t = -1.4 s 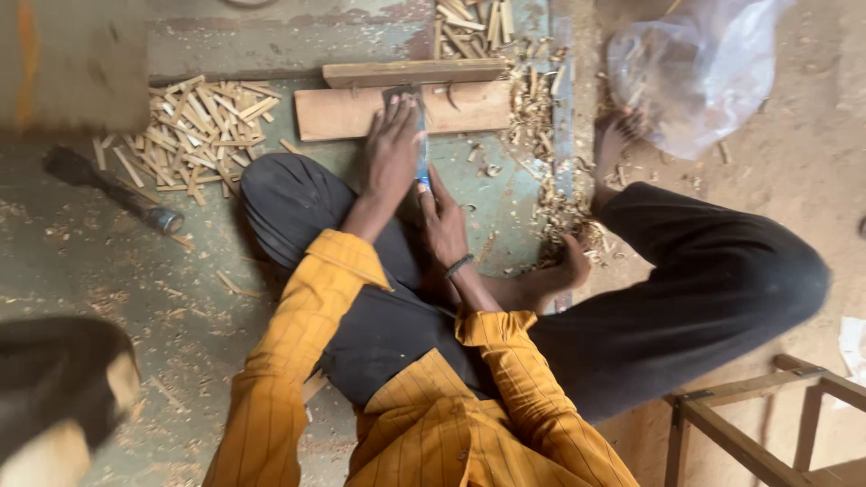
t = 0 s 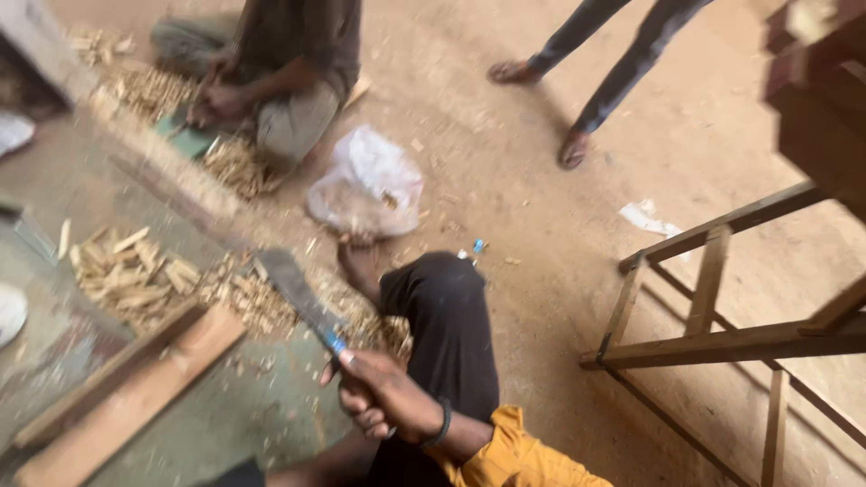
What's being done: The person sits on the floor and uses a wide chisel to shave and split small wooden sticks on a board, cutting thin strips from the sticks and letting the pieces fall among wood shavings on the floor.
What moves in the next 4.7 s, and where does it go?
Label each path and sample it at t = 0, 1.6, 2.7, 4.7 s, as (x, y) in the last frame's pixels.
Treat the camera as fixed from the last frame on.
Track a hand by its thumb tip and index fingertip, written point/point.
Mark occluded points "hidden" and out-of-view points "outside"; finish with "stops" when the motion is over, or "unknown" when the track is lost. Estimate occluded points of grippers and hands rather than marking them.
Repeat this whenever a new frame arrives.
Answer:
wide chisel with blue collar: (317, 319) hidden hidden (278, 393)
left hand: (93, 440)/(70, 446) (140, 283)/(119, 288) (178, 396)/(164, 390) (195, 386)/(169, 367)
right hand: (353, 357)/(336, 382) (487, 326)/(490, 351) (474, 337)/(483, 352) (293, 446)/(316, 448)

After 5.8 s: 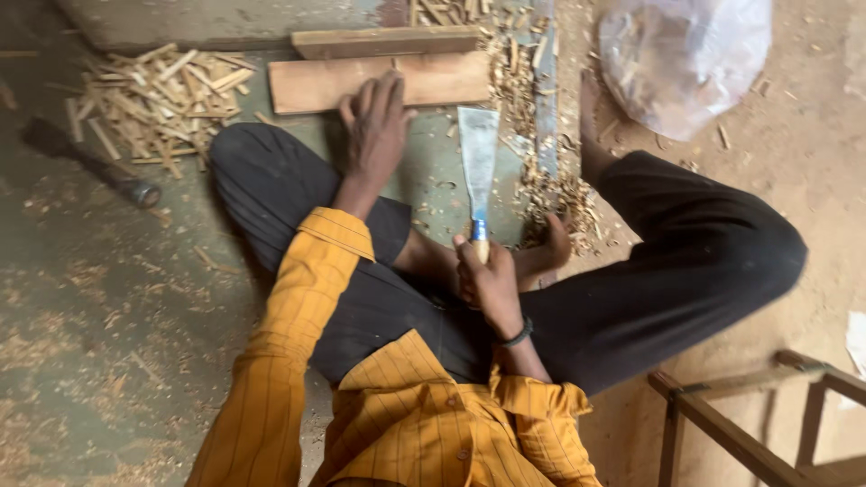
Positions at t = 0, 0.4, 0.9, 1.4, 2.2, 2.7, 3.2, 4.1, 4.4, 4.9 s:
wide chisel with blue collar: (479, 196) (469, 186) (415, 172) (406, 135) (460, 172) (412, 170) (409, 152) (499, 182) (497, 180) (500, 189)
small wooden stick: (395, 68) (400, 76) (399, 76) (399, 71) (397, 64) (400, 72) (400, 72) (351, 68) (166, 43) hidden
left hand: (413, 115)/(398, 80) (399, 110)/(388, 68) (408, 143)/(402, 115) (400, 98)/(399, 73) (403, 71)/(398, 68) (402, 137)/(397, 116) (409, 127)/(402, 99) (349, 77)/(345, 63) (212, 28)/(195, 15) outside
right hand: (460, 239)/(467, 262) (461, 230)/(457, 229) (418, 201)/(424, 191) (402, 146)/(411, 169) (458, 207)/(440, 226) (417, 200)/(419, 190) (409, 170)/(411, 170) (495, 221)/(462, 237) stops

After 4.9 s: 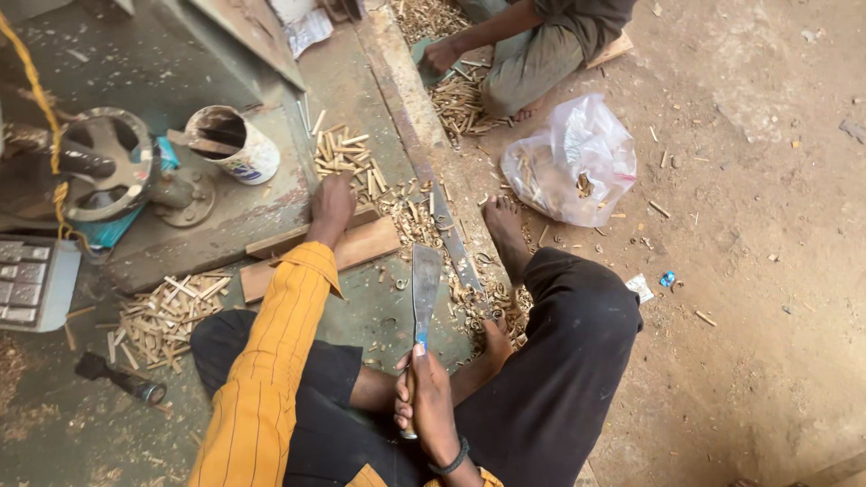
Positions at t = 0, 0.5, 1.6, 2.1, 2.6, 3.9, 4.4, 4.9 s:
wide chisel with blue collar: (422, 318) (418, 322) (401, 330) (402, 338) (393, 330) (361, 293) (361, 326) (364, 313)
small wooden stick: hidden hidden (318, 265) (334, 252) stops
left hand: (352, 190)/(353, 170) (351, 187)/(356, 183) (327, 270)/(315, 244) (345, 262)/(338, 257) (340, 261)/(332, 248) (359, 288)/(358, 272) (363, 314)/(358, 293) (367, 289)/(361, 272)
right hand: (422, 349)/(402, 368) (423, 347)/(402, 367) (408, 355)/(395, 379) (407, 361)/(398, 385) (383, 374)/(388, 357) (371, 311)/(376, 335) (363, 346)/(369, 369) (361, 321)/(371, 346)

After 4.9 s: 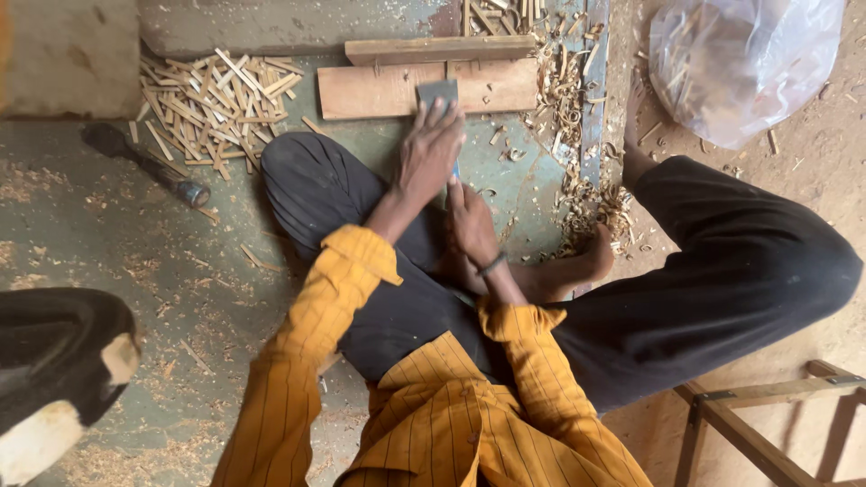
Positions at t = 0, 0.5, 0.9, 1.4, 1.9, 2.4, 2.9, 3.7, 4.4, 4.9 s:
wide chisel with blue collar: (453, 162) (491, 161) (499, 175) (476, 174) (449, 174) (452, 139) (514, 199) (486, 195) (498, 195) (491, 195)
small wooden stick: (448, 73) (448, 73) (443, 68) (438, 70) (441, 82) (444, 79) (447, 75) (299, 86) hidden hidden
left hand: (462, 134)/(461, 110) (425, 98)/(428, 84) (450, 76)/(444, 70) (441, 65)/(432, 63) (445, 146)/(444, 127) (433, 104)/(434, 83) (447, 80)/(438, 73) (283, 78)/(281, 68) (445, 98)/(445, 91) (452, 86)/(451, 74)
right hand: (452, 172)/(449, 200) (493, 191)/(467, 214) (502, 208)/(476, 230) (479, 210)/(465, 228) (455, 199)/(453, 221) (460, 158)/(449, 190) (518, 229)/(491, 253) (491, 224)/(469, 249) stops

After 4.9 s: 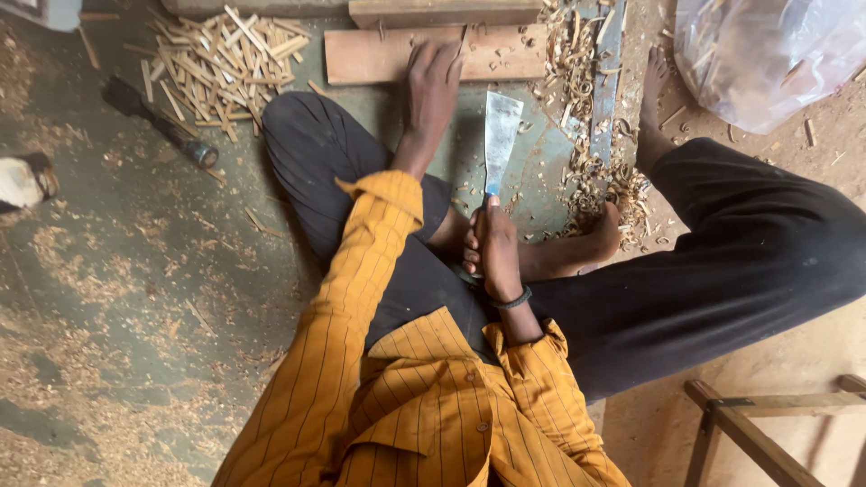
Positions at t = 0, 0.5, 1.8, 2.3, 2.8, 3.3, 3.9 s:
wide chisel with blue collar: (495, 168) (485, 166) (469, 123) (465, 134) (494, 137) (529, 199) (507, 203)
left hand: (461, 54)/(460, 40) (454, 41)/(451, 33) (470, 107)/(463, 67) (464, 110)/(460, 76) (442, 69)/(440, 53) (425, 53)/(419, 41) outside
right hand: (497, 198)/(475, 223) (481, 198)/(477, 211) (462, 146)/(471, 155) (455, 154)/(470, 159) (485, 167)/(474, 192) (518, 232)/(500, 245) (496, 233)/(483, 243)

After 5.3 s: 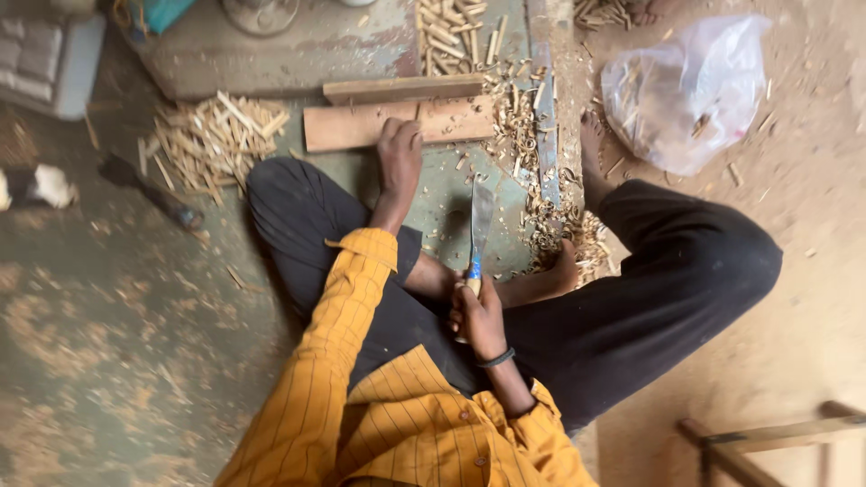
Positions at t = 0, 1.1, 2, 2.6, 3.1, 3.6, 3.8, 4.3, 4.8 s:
wide chisel with blue collar: (478, 250) (441, 203) (439, 198) (454, 178) (482, 230) (464, 219) (438, 203) (435, 175) (468, 229)
left hand: (421, 133)/(419, 123) (437, 183)/(432, 164) (436, 184)/(434, 162) (408, 145)/(407, 129) (432, 118)/(425, 112) (418, 139)/(415, 127) (438, 183)/(433, 161) (442, 153)/(436, 130) (426, 129)/(413, 116)
right hand: (462, 285)/(459, 276) (441, 224)/(448, 236) (439, 219)/(445, 241) (456, 200)/(441, 227) (482, 253)/(466, 275) (462, 247)/(455, 262) (440, 224)/(441, 241) (430, 190)/(438, 211) (473, 260)/(455, 276)

